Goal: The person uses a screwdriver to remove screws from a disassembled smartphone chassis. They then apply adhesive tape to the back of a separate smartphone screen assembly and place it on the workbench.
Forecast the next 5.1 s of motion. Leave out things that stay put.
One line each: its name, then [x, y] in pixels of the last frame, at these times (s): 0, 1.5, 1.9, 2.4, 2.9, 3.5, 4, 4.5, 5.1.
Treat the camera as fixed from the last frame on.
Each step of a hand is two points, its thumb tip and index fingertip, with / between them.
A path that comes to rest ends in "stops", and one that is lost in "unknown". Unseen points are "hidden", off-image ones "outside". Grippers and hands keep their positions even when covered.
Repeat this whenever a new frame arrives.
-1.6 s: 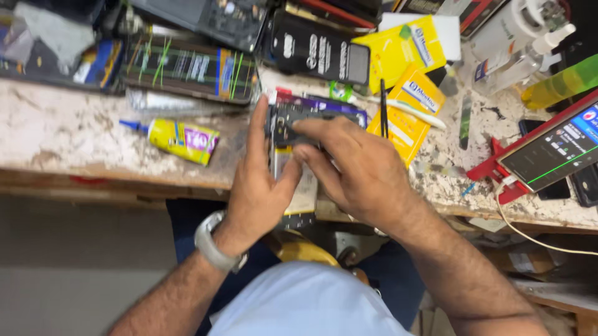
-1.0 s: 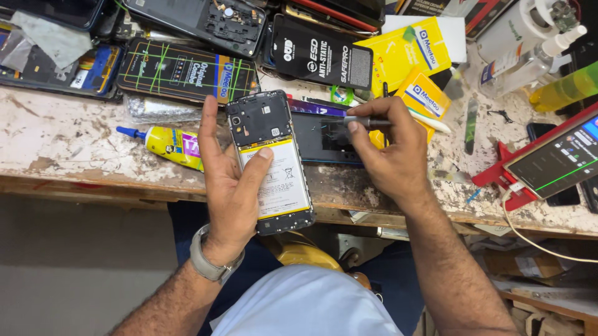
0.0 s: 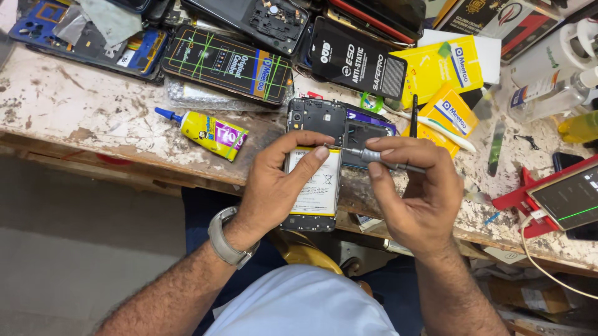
open smartphone chassis with battery: [314, 166] [324, 172] [324, 173] [328, 174] [325, 172] [324, 170] [291, 150] [297, 154] [305, 165]
small grey screwdriver: [376, 157] [369, 134] [363, 129] [364, 124] [366, 120] [394, 121] [410, 121] [385, 131] [368, 160]
left hand: [322, 153]/[329, 144] [323, 169]/[299, 98] [321, 169]/[299, 97] [325, 172]/[302, 100] [320, 167]/[299, 98] [321, 166]/[300, 99] [285, 139]/[242, 80] [292, 142]/[271, 92] [314, 149]/[316, 143]
right hand: [375, 166]/[391, 155] [369, 142]/[381, 135] [369, 146]/[375, 123] [363, 132]/[363, 105] [368, 139]/[369, 112] [345, 121]/[353, 98] [397, 121]/[406, 106] [372, 133]/[382, 118] [358, 162]/[369, 150]

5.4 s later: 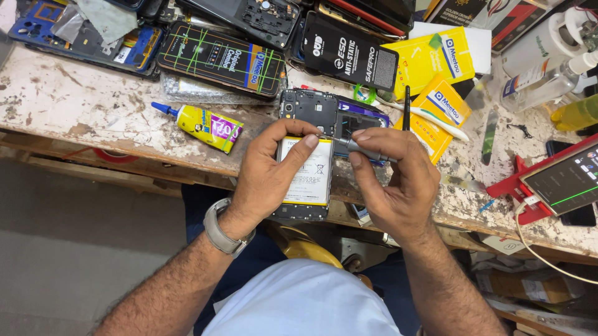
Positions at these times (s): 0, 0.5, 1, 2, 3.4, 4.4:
open smartphone chassis with battery: [306, 157] [308, 158] [306, 157] [303, 165] [320, 172] [318, 168]
small grey screwdriver: [363, 148] [360, 152] [357, 156] [391, 140] [387, 155] [387, 165]
left hand: [313, 140]/[316, 136] [313, 140]/[316, 138] [315, 142]/[318, 140] [304, 144]/[308, 143] [327, 173]/[327, 166] [324, 160]/[324, 156]
right hand: [354, 153]/[366, 142] [355, 157]/[365, 144] [356, 161]/[364, 154] [361, 130]/[363, 108] [362, 142]/[360, 133] [379, 130]/[371, 116]

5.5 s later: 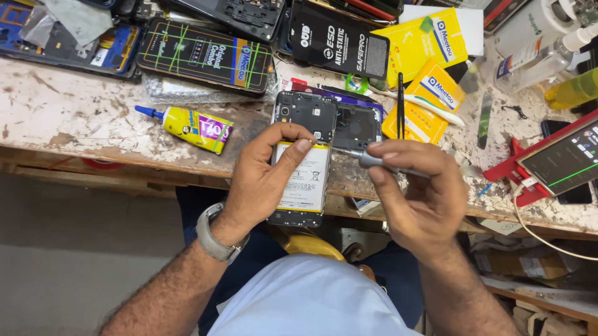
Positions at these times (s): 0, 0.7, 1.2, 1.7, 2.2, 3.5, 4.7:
open smartphone chassis with battery: [303, 160] [302, 161] [304, 162] [306, 164] [305, 164] [305, 164] [262, 143]
small grey screwdriver: [379, 163] [351, 158] [385, 131] [380, 130] [373, 120] [363, 117] [414, 108]
left hand: [307, 144]/[311, 142] [308, 147]/[312, 146] [309, 158]/[287, 90] [308, 163]/[285, 90] [308, 163]/[287, 93] [309, 160]/[282, 93] [258, 139]/[197, 94]
right hand: [376, 170]/[396, 158] [354, 168]/[366, 161] [385, 139]/[401, 128] [376, 135]/[389, 129] [377, 135]/[378, 112] [359, 120]/[380, 100] [386, 138]/[391, 130]

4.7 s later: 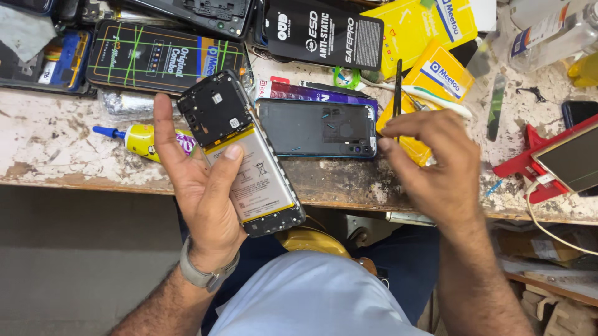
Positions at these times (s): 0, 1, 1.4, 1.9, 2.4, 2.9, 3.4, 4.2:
open smartphone chassis with battery: [241, 156] [240, 152] [239, 141] [320, 123] [296, 101] [308, 113] [321, 117] [321, 117]
blue-edged phone panel: [318, 129] [322, 130] [409, 109] [469, 123] [435, 142] [424, 146] [397, 149] [355, 176]
left hand: [235, 151]/[162, 103] [226, 149]/[175, 108] [244, 135]/[220, 108] [351, 128]/[377, 31] [326, 106]/[332, 65] [338, 81]/[345, 51] [347, 140]/[346, 88] [332, 178]/[329, 139]
right hand: [385, 140]/[391, 132] [346, 172]/[359, 99] [424, 160]/[467, 86] [468, 180]/[538, 103] [448, 198]/[514, 116] [441, 200]/[499, 117] [424, 201]/[463, 114] [366, 205]/[363, 194]

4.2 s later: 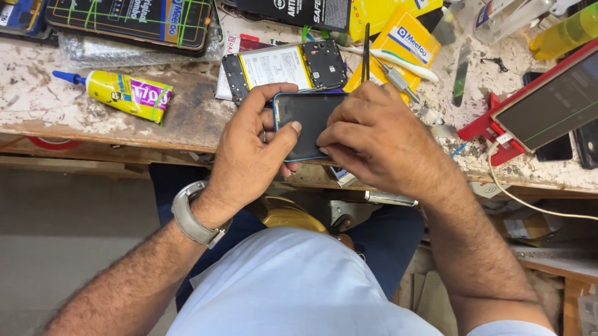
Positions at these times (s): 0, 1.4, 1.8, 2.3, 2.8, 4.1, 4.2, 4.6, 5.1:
blue-edged phone panel: [318, 125] [330, 120] [329, 119] [328, 116] [327, 117] [326, 113] [326, 113] [327, 113] [338, 123]
left hand: [297, 128]/[294, 92] [297, 121]/[289, 89] [294, 121]/[288, 88] [291, 117]/[285, 86] [290, 115]/[286, 84] [290, 115]/[285, 84] [290, 114]/[285, 84] [291, 114]/[287, 82] [301, 124]/[295, 93]
right hand: [330, 154]/[325, 141] [366, 149]/[371, 140] [367, 151]/[367, 143] [365, 151]/[366, 139] [361, 154]/[361, 142] [358, 153]/[363, 137] [356, 153]/[363, 136] [356, 154]/[364, 138] [377, 158]/[380, 144]

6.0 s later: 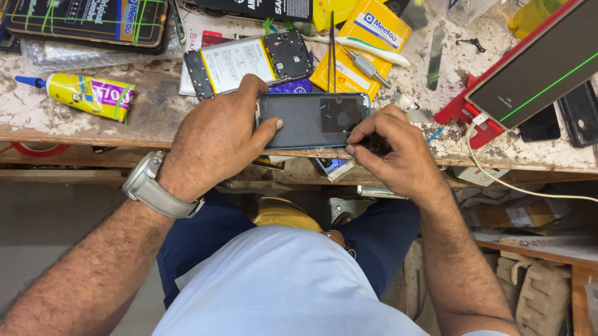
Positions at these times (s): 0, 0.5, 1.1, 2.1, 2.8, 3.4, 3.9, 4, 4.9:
blue-edged phone panel: [313, 120] [298, 110] stops
white adhesive tape roll: hidden hidden [85, 114] [120, 115] [79, 140] [92, 189] [81, 191] [74, 192] [91, 194]
left hand: [277, 123]/[258, 93] [261, 167]/[258, 156] [47, 147]/[46, 138] [113, 136]/[114, 124] [81, 157]/[86, 148] [84, 216]/[93, 198] [91, 228]/[92, 208] [91, 227]/[90, 208] [108, 226]/[86, 206]
right hand: [352, 150]/[358, 136] [362, 149]/[370, 140] [222, 233]/[221, 222] [182, 228]/[186, 216] [182, 224]/[189, 213] [146, 212]/[150, 196] [146, 211]/[151, 201] [146, 216]/[146, 211] [160, 208]/[163, 198]

